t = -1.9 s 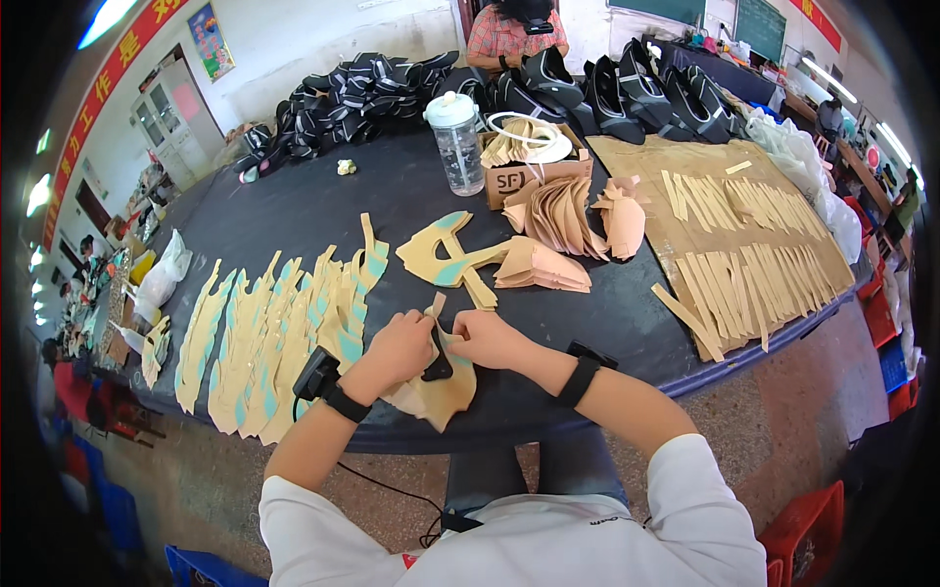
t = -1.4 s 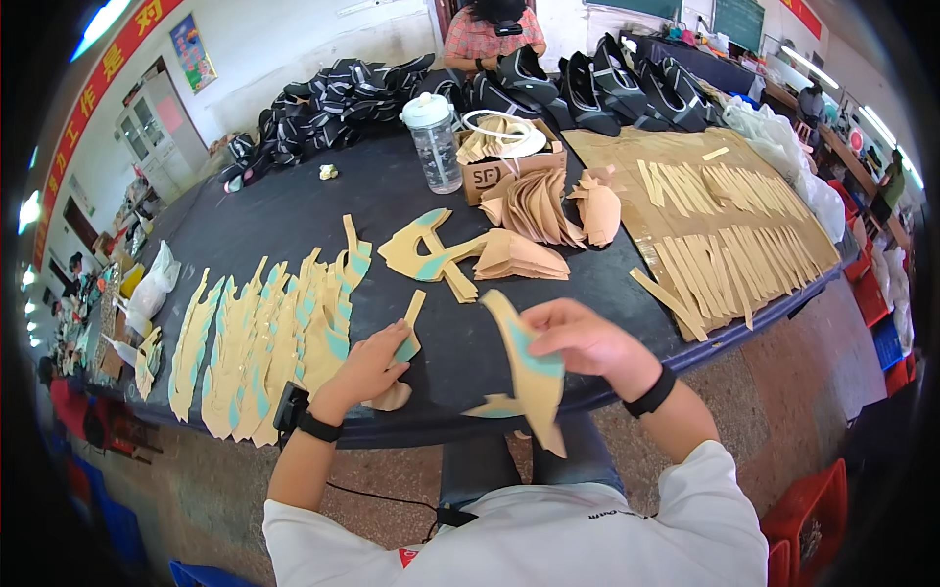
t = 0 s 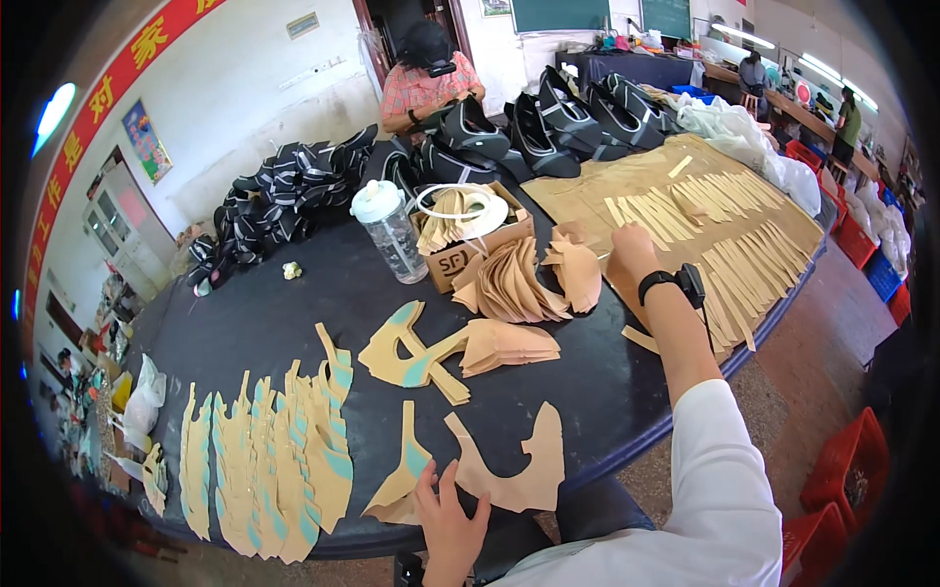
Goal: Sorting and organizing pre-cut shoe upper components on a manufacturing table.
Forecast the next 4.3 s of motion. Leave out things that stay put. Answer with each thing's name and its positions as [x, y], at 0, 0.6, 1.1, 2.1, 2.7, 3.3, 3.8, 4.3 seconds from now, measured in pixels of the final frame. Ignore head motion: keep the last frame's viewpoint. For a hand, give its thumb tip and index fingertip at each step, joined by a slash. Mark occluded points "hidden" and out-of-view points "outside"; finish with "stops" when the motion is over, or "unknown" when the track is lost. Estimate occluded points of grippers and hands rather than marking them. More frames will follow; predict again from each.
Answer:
tan shoe upper with teal marks: [511, 484] [531, 475] [530, 473] [532, 482] [532, 482] [529, 485] [521, 487] [529, 470]
narrow tan strip: hidden hidden hidden [495, 448] [471, 444] [470, 446] [477, 448] [465, 454]
left hand: [484, 500]/[450, 464] [520, 491]/[503, 459] [524, 489]/[504, 456] [539, 469]/[544, 461] [505, 445]/[505, 445] [511, 446]/[510, 450] [449, 446]/[435, 442] [516, 499]/[516, 471]
right hand: [619, 242]/[619, 242] [619, 237]/[619, 236] [616, 230]/[619, 224] [454, 435]/[446, 426] [517, 415]/[513, 413] [540, 448]/[529, 444] [542, 454]/[528, 445] [524, 296]/[527, 295]

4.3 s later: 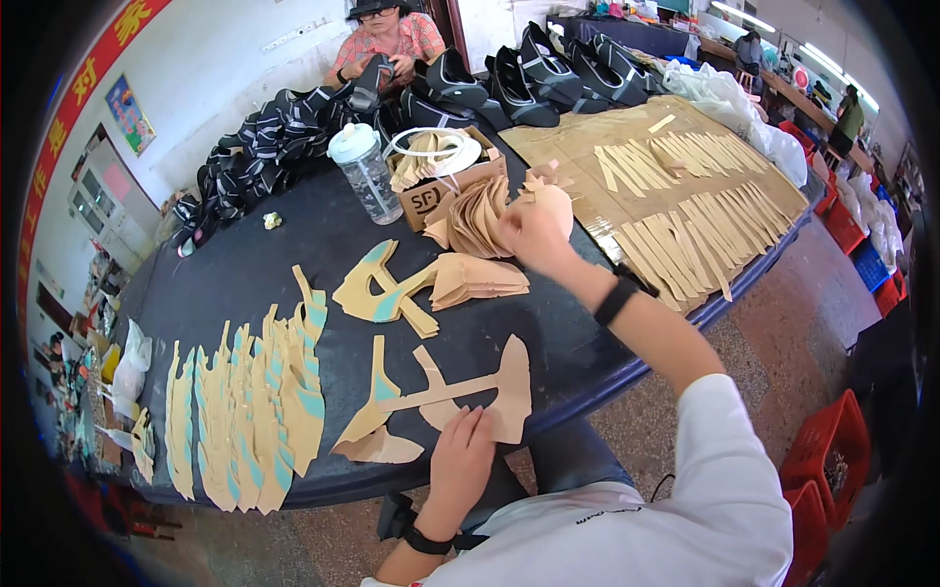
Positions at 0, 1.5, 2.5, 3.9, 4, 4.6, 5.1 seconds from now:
tan shoe upper with teal marks: [499, 406] [480, 450] [484, 452] [372, 301] [372, 303] [361, 293] [361, 293]
narrow tan strip: [438, 393] [466, 424] [478, 427] [411, 316] stops
pinkish-tan heel piece: [549, 205] [526, 318] [524, 318] [469, 264] stops
left hand: [489, 443]/[488, 412] [485, 359]/[482, 360] [492, 376]/[479, 360] [354, 275]/[356, 261] [351, 274]/[353, 263] [431, 522]/[438, 525] [454, 509]/[462, 515]
right hand: [497, 236]/[501, 236] [538, 363]/[517, 357] [542, 362]/[520, 355] [433, 300]/[427, 289] [426, 313]/[420, 303] [639, 459]/[635, 458] [616, 458]/[615, 464]

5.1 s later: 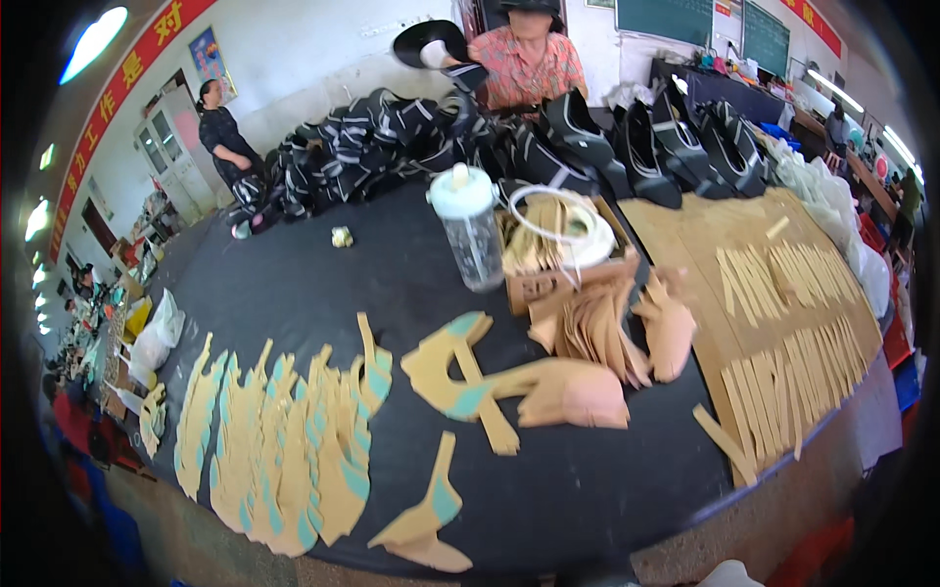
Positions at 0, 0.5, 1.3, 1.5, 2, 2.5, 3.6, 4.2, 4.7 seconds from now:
tan shoe upper with teal marks: [420, 522] [420, 522] [460, 511] [494, 547] [508, 540] [505, 551] [527, 568] [526, 571] [519, 561]
narrow tan strip: hidden hidden hidden hidden hidden hidden [620, 446] [669, 420] [669, 420]
left hand: [461, 566]/[467, 572] [452, 580]/outside [431, 517]/[427, 515] [466, 525]/[469, 543] [490, 537]/[475, 552] [481, 547]/[464, 562] [513, 541]/[520, 548] [535, 538]/[536, 533] [515, 517]/[509, 518]
right hand: [633, 559]/[629, 563] [641, 548]/[632, 555] [506, 535]/[493, 512] [567, 530]/[553, 507] [735, 314]/[735, 310] [737, 286]/[736, 288] [692, 404]/[691, 385] [557, 556]/[550, 523] [567, 544]/[554, 535]

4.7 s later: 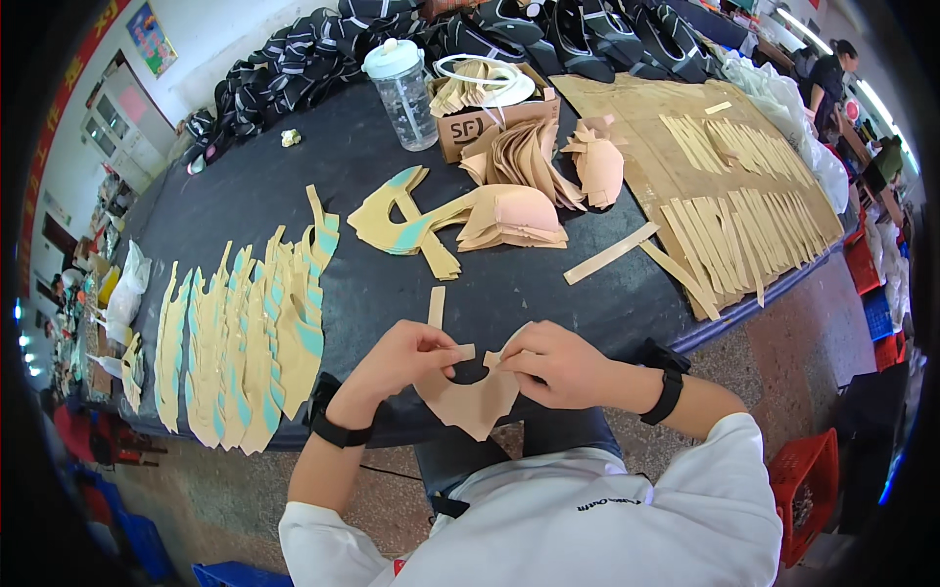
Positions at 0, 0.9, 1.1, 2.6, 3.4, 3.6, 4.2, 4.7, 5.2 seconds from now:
tan shoe upper with teal marks: [473, 402] [473, 405] [468, 406] [474, 394] [474, 394] [474, 394] [474, 394] [481, 395] [464, 421]
narrow tan strip: [458, 354] [476, 361] [469, 361] [430, 346] [430, 346] [430, 346] [430, 346] [430, 346] [436, 358]
right hand: [523, 382]/[505, 369] [519, 384]/[499, 369] [503, 390]/[497, 376] [655, 580]/[653, 586] [848, 460]/[845, 435] [693, 435]/[686, 423] [449, 255]/[451, 251] [557, 198]/[554, 193] [589, 147]/[597, 136]

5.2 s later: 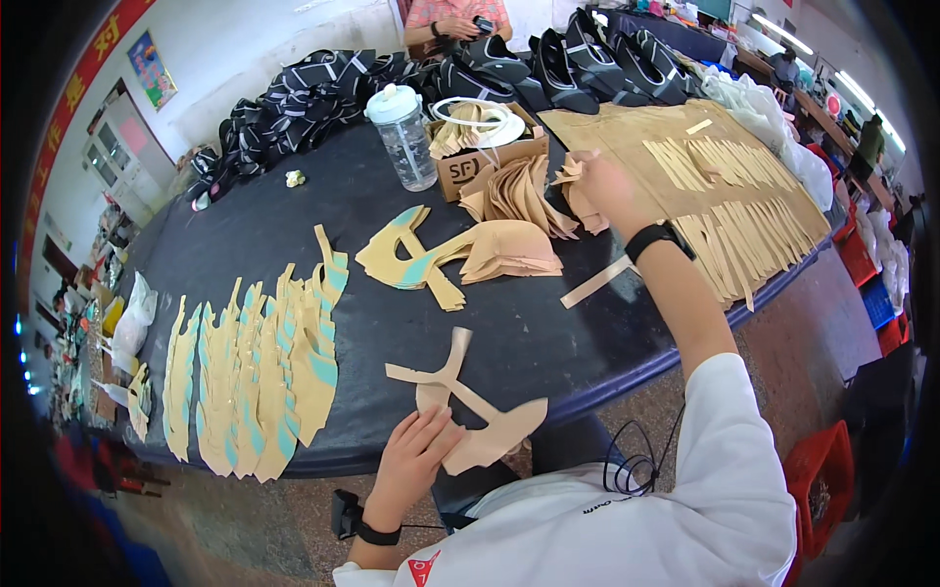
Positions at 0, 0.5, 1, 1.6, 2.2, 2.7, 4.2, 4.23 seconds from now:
narrow tan strip: [445, 383] [450, 388] [419, 381] [437, 392] [454, 402] [458, 406] [419, 379] [420, 375]
pinkish-tan heel piece: [587, 198] [587, 190] [566, 277] [591, 302] [530, 299] [534, 308] stops
pinkish-tan heel piece: hidden [587, 190] [548, 260] [482, 319] [439, 311] stops
left hand: [443, 450]/[461, 430] [433, 400]/[440, 387] [499, 352]/[487, 322] [446, 315]/[433, 311] [476, 360]/[467, 359] [484, 354]/[481, 359] [496, 364]/[488, 354] [499, 372]/[491, 355]
right hand: [576, 178]/[583, 167] [615, 163]/[614, 154] [578, 248]/[563, 242] [589, 280]/[582, 274] [526, 310]/[525, 300] [536, 359]/[524, 347] [536, 372]/[518, 355] [538, 373]/[519, 357]

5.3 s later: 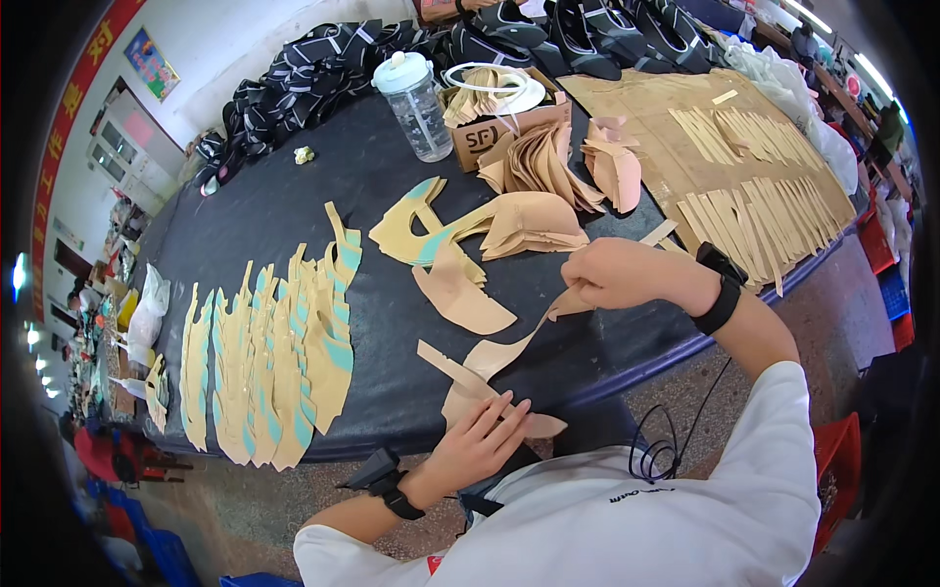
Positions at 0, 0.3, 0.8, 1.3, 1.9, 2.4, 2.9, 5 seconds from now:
tan shoe upper with teal marks: [477, 396] [488, 392] [399, 243] [406, 243] [413, 240] [395, 240] stops
narrow tan strip: [463, 376] [475, 376] [446, 254] [452, 248] [452, 256] stops
narrow tan strip: [655, 235] [655, 235] [655, 235] [655, 235] [655, 235] [655, 235] [655, 235] [601, 278]
pinkish-tan heel piece: [573, 301] [578, 298] [519, 227] [531, 219] stops
pinkish-tan heel piece: [463, 296] [463, 296] [463, 296] [463, 296] [444, 280] [488, 318] [532, 187] [532, 178]
tan shoe upper with teal marks: hidden hidden hidden hidden hidden [337, 270] [338, 241] [525, 363]
left hand: [506, 443]/[525, 418] [481, 424]/[496, 403] [393, 204]/[398, 205] [400, 209]/[397, 203] [391, 228]/[389, 213] [358, 345]/[337, 338] [356, 259]/[358, 261] [538, 421]/[554, 383]
right hand: [582, 291]/[588, 288] [579, 275]/[584, 277] [516, 207]/[517, 207] [484, 260]/[473, 242] [456, 293]/[461, 277] [527, 296]/[523, 289] [572, 202]/[561, 184] [603, 281]/[604, 263]

